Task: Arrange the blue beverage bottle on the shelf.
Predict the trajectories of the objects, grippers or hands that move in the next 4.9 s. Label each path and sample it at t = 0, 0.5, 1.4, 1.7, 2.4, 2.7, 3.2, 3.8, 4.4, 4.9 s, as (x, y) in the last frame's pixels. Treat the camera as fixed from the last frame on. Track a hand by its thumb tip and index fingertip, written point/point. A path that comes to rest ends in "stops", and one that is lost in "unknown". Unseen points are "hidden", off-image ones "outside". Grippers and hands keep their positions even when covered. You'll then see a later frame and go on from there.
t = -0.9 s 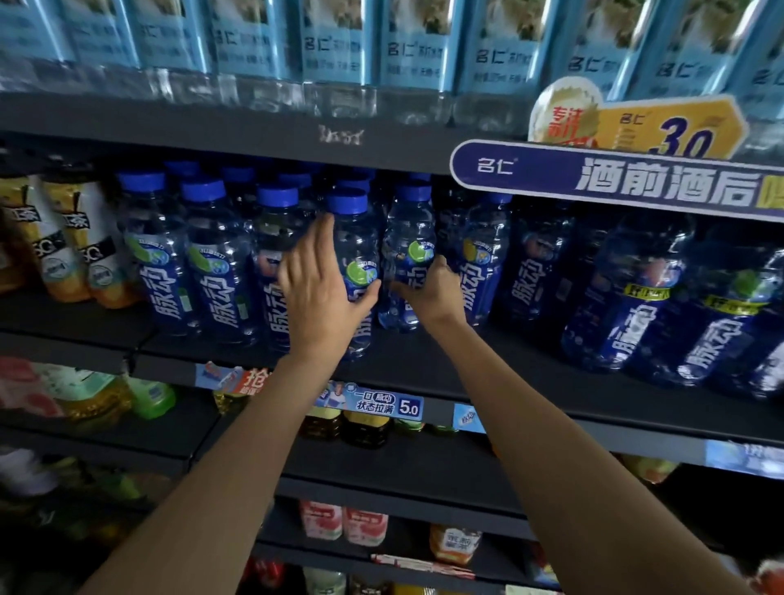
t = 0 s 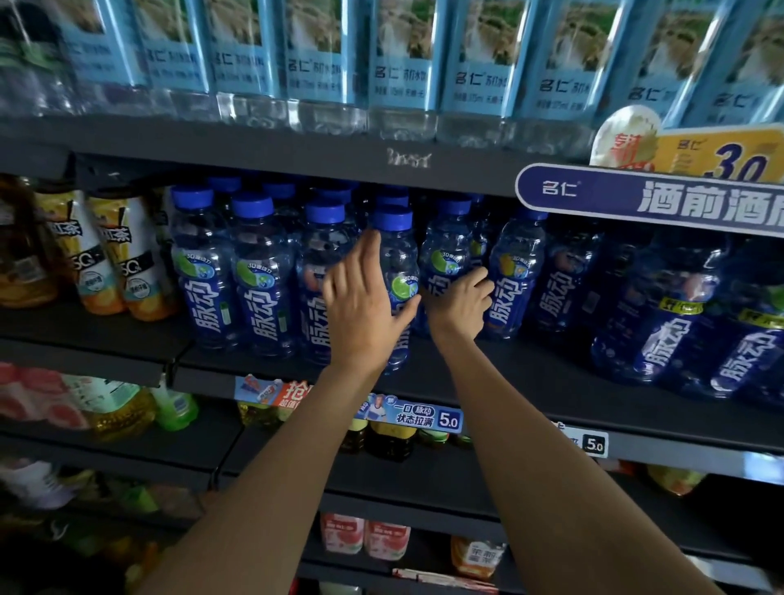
blue bottle with yellow fruit label: (514, 272) (514, 272) (514, 272) (518, 264) (449, 301) (449, 296) stops
blue bottle with peach label: (562, 277) (562, 277) (562, 277) (562, 277) (562, 277) (562, 277) (565, 271) (527, 302) (561, 291) (567, 285)
left hand: (418, 293)/(367, 235) (418, 290)/(368, 236) (417, 289)/(365, 235) (417, 289)/(365, 235) (416, 300)/(367, 235) (419, 294)/(370, 235) (476, 282)/(430, 226) (478, 281)/(428, 228) (475, 282)/(427, 227) (471, 279)/(423, 227)
right hand: (419, 288)/(472, 275) (423, 288)/(476, 270) (422, 290)/(463, 290) (455, 275)/(505, 261) (426, 331)/(458, 311) (422, 326)/(464, 303) (525, 285)/(587, 288) (493, 333)/(547, 323) (530, 317)/(581, 312) (499, 277)/(544, 259)

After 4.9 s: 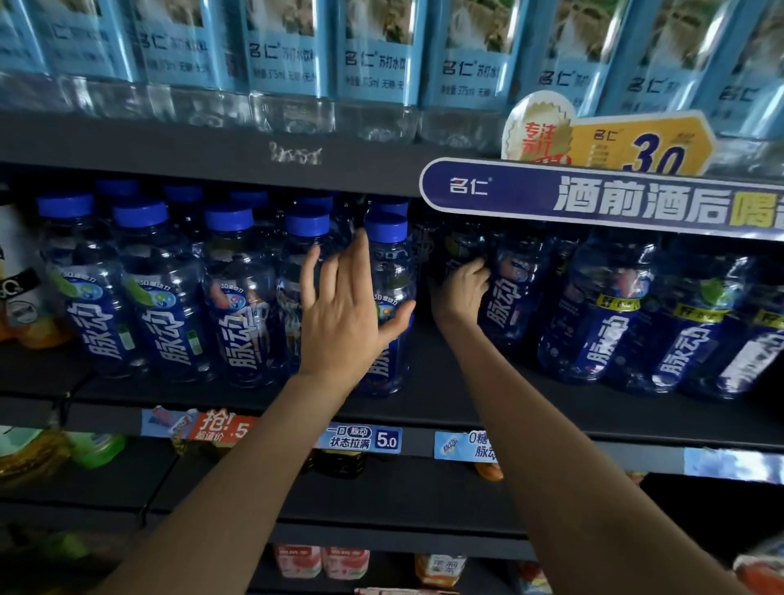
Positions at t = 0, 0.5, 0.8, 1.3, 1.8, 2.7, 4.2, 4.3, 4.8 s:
blue bottle with peach label: (512, 285) (512, 285) (522, 279) (478, 287) (447, 288) (447, 288) hidden hidden hidden
blue bottle with yellow fruit label: (459, 264) (436, 265) (437, 272) (437, 272) hidden hidden hidden hidden hidden
blue bottle with lime label: hidden hidden hidden hidden (495, 259) (508, 291) (454, 311) stops
left hand: (402, 286)/(345, 231) (405, 287)/(346, 232) (405, 287)/(346, 232) (406, 287)/(349, 232) (406, 286)/(346, 232) (408, 288)/(348, 234) (387, 372)/(346, 338) (385, 366)/(348, 343) (369, 375)/(344, 349)
right hand: (443, 279)/(489, 258) (417, 288)/(451, 283) (466, 290)/(518, 264) (444, 318)/(495, 301) (480, 282)/(486, 289) (486, 322)/(527, 315) (419, 369)/(465, 338) (416, 368)/(465, 340) (430, 347)/(492, 309)

